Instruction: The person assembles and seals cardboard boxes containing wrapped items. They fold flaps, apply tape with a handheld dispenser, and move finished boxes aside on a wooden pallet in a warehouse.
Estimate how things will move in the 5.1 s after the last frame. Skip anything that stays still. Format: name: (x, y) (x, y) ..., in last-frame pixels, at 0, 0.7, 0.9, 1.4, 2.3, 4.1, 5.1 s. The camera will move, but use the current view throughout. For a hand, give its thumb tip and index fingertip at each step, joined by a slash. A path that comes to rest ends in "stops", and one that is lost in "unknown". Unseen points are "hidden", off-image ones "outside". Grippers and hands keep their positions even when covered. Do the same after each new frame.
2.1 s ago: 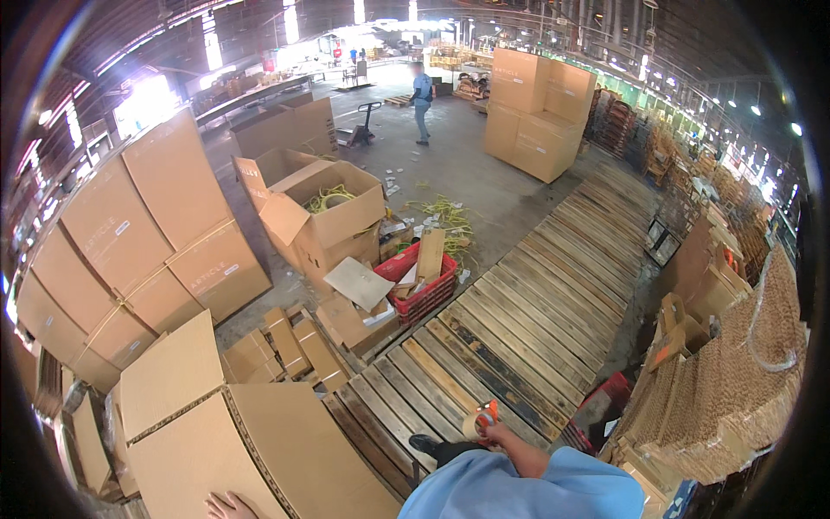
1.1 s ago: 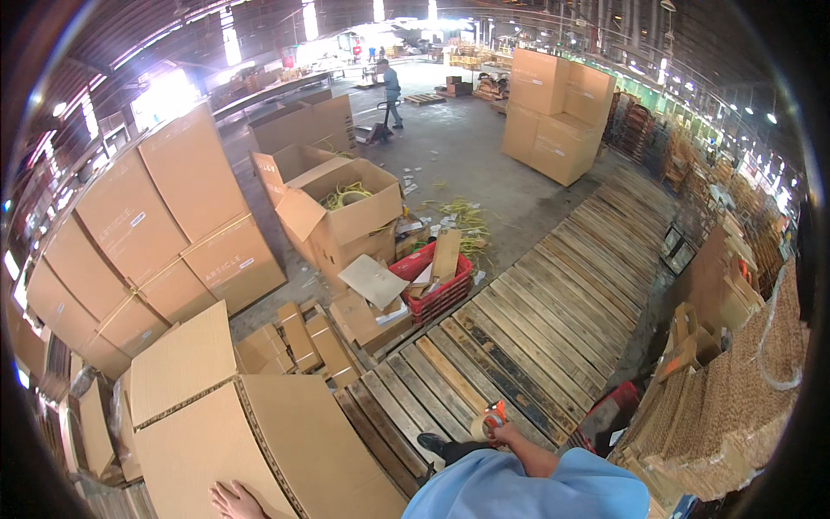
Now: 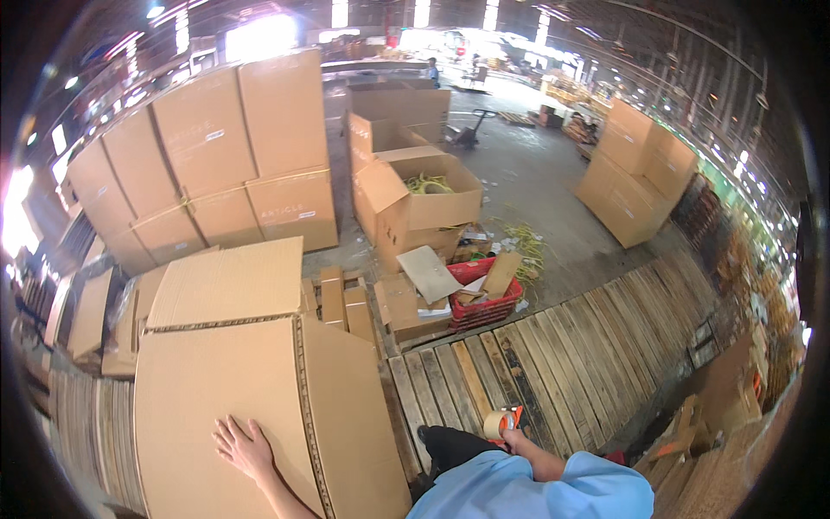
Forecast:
orange tape dispenser: (503, 423) (347, 301) (327, 307) (245, 331) (265, 313) (266, 335) (274, 333)
large ARTICLE cardboard box: (240, 409) (240, 409) (228, 422) (210, 478) (195, 478) outside outside
left hand: (250, 425)/(227, 420) (268, 436)/(246, 431) (269, 434)/(248, 429) (260, 446)/(254, 445) (175, 395)/(156, 394) unknown
right hand: (496, 424)/(493, 437) (339, 303)/(339, 309) (290, 280)/(290, 287) (232, 341)/(233, 342) (250, 323)/(255, 330) (257, 342)/(259, 338) (261, 334)/(259, 330)

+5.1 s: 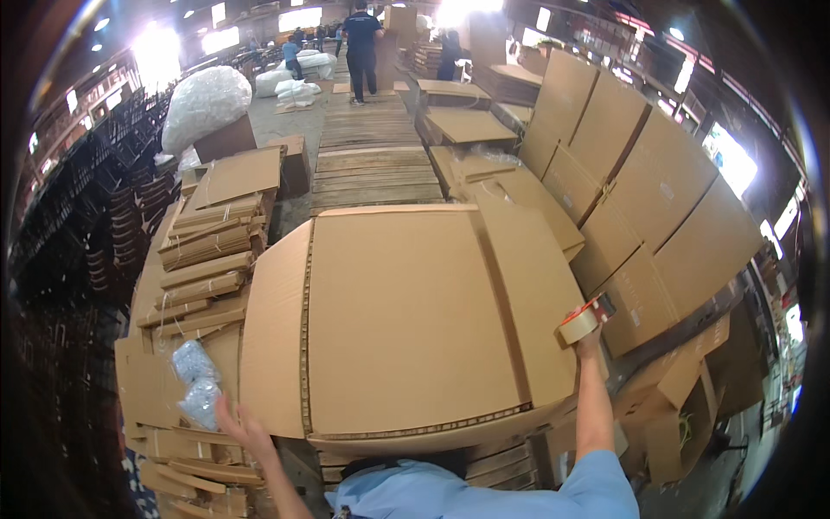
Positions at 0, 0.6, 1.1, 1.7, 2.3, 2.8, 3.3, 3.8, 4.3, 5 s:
orange tape dispenser: (585, 320) (595, 319) (593, 330) (598, 345) (595, 345) (574, 344) (577, 346) (577, 345) (582, 345) hidden
large ARTICLE cardboard box: (409, 318) (419, 312) (440, 305) (460, 287) (462, 282) (493, 305) (490, 322) (493, 325) (485, 345) (469, 358)
left hand: (241, 409)/(239, 399) (229, 390)/(248, 342) (408, 246)/(393, 229) (336, 202)/(313, 206) (259, 192)/(295, 198) (420, 155)/(412, 182) (513, 245)/(507, 203) (530, 206)/(508, 180) (518, 299)/(527, 260) (520, 318)/(511, 280)
right hand: (582, 309)/(584, 307) (591, 312)/(592, 310) (585, 319)/(582, 319) (590, 328)/(588, 335) (596, 333)/(589, 333) (568, 338)/(577, 329) (571, 340)/(576, 336) (572, 339)/(577, 330) (592, 340)/(594, 334) (528, 475)/(522, 468)

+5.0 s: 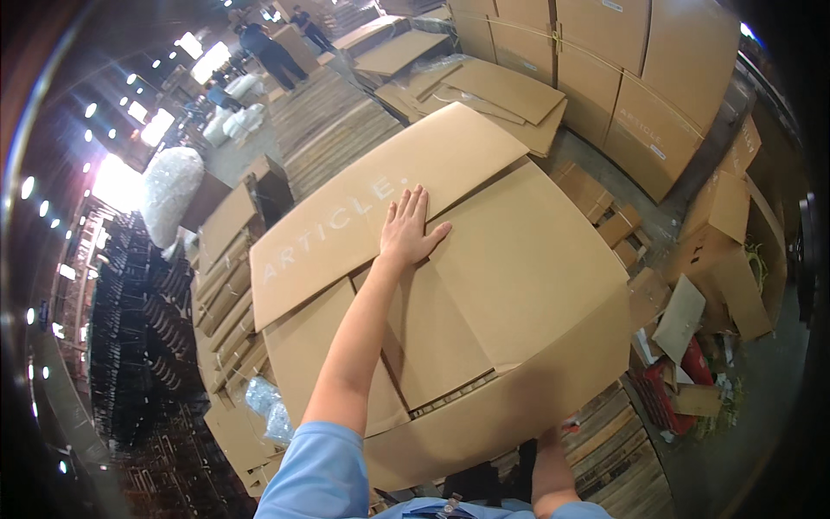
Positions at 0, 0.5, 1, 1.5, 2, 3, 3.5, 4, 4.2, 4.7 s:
orange tape dispenser: hidden hidden (626, 419) (496, 263) (501, 228) (401, 202) (421, 191) (424, 190) (420, 196) (417, 203)
large ARTICLE cardboard box: (428, 292) (447, 309) (472, 313) (422, 272) (404, 273) (414, 254) (380, 311) (372, 318) (365, 317) (374, 309)
left hand: (447, 226)/(420, 191) (437, 243)/(405, 209) (424, 252)/(390, 214) (363, 285)/(361, 252) (389, 302)/(383, 274) (492, 362)/(477, 313) (457, 394)/(452, 369) outside/(361, 516) (328, 490)/(324, 492) (427, 310)/(390, 260)
right hand: (575, 391)/(567, 383) (584, 416)/(573, 407) (617, 384)/(597, 365) (506, 256)/(507, 248) (497, 211)/(500, 212) (406, 199)/(408, 197) (415, 199)/(411, 197) (417, 195)/(414, 189) (413, 195)/(412, 188) (409, 201)/(410, 195)

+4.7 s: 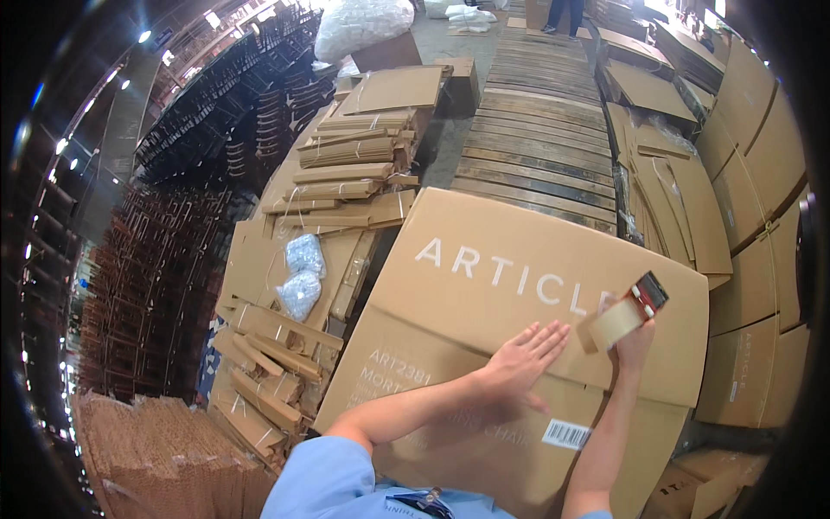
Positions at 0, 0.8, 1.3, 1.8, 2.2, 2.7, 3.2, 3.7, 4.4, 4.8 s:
orange tape dispenser: (621, 315) (565, 466) (496, 505) stops
large ARTICLE cardboard box: (506, 357) (530, 376) (542, 380) (544, 360) (555, 380) (569, 389) (535, 401) (492, 393) (503, 390) (531, 409)
left hand: (543, 407)/(560, 339) (544, 415)/(572, 353) (534, 419)/(562, 365) (524, 426)/(544, 378) (526, 423)/(547, 372) (521, 421)/(541, 371) (470, 406)/(478, 368) (300, 463)/(303, 451) (598, 279)/(584, 264) (596, 277)/(579, 277)
right hand: (617, 305)/(621, 298) (559, 461)/(569, 452) (580, 465)/(605, 464) (701, 276)/(719, 262) (695, 261)/(705, 237) (642, 316)/(663, 302) (640, 322)/(661, 308) (648, 324)/(667, 307) (649, 343)/(667, 323) (632, 391)/(644, 373)

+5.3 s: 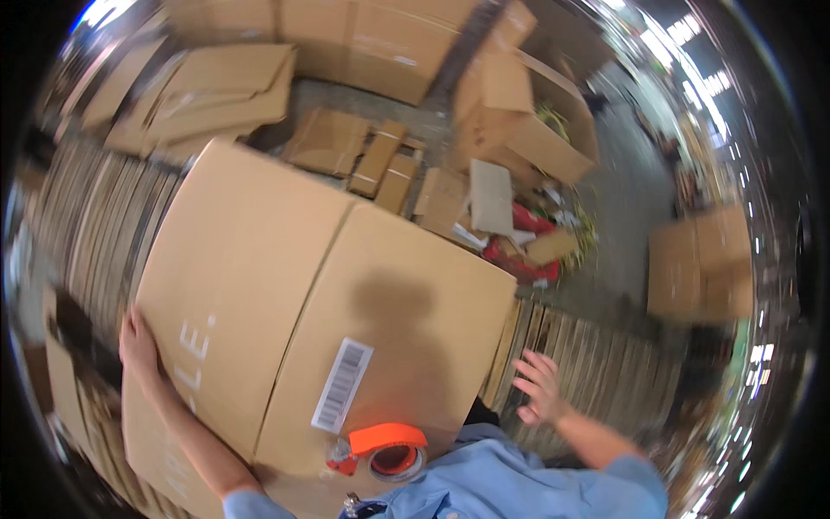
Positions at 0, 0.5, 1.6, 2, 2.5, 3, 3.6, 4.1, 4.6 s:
large ARTICLE cardboard box: (311, 337) (285, 345) (299, 347) (296, 366) (285, 406) (296, 383) (293, 408) (322, 393) (329, 382)
left hand: (136, 303)/(136, 307) (133, 307)/(133, 307) (139, 307)/(140, 312) (179, 367)/(150, 348) (282, 466)/(244, 465) outside (144, 478)/(128, 476) (329, 466)/(282, 450) (304, 444)/(278, 420)
right hand: (511, 405)/(506, 378) (455, 374)/(448, 349) (194, 212)/(198, 169) (192, 225)/(190, 185) (260, 403)/(221, 381) (310, 445)/(257, 432) (319, 450)/(264, 436) (320, 456)/(261, 442) (314, 420)/(286, 407)

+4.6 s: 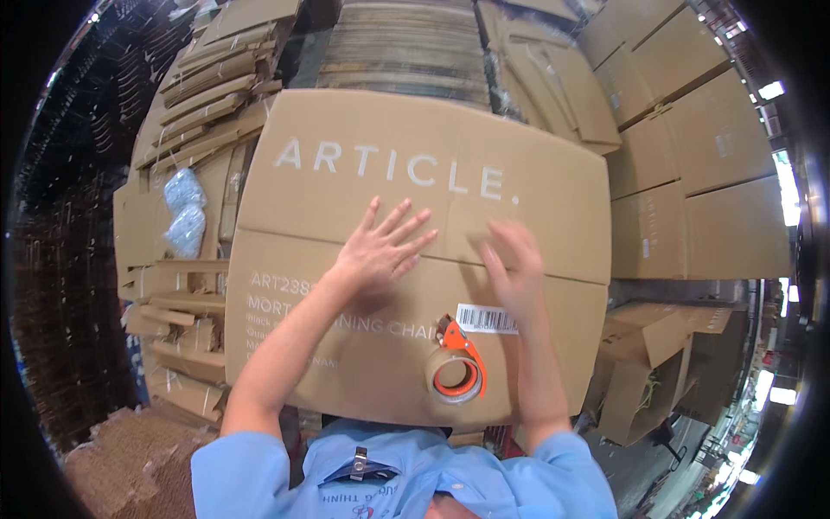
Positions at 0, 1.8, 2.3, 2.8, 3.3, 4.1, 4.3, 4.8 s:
orange tape dispenser: (455, 363) (533, 116) (514, 181) (458, 367) (414, 478) (458, 351) (233, 225) (225, 257)
left hand: (413, 257)/(429, 228) (445, 276)/(457, 241) (457, 265)/(468, 233) (438, 268)/(449, 234) (417, 274)/(426, 234) (338, 292)/(324, 243) (337, 281)/(317, 234) (346, 274)/(321, 232)
right hand: (482, 260)/(486, 233) (540, 104)/(542, 97) (520, 174)/(527, 162) (470, 382)/(480, 364) (419, 490)/(432, 482) (452, 373)/(468, 358) (203, 255)/(216, 244) (176, 275)/(198, 260)

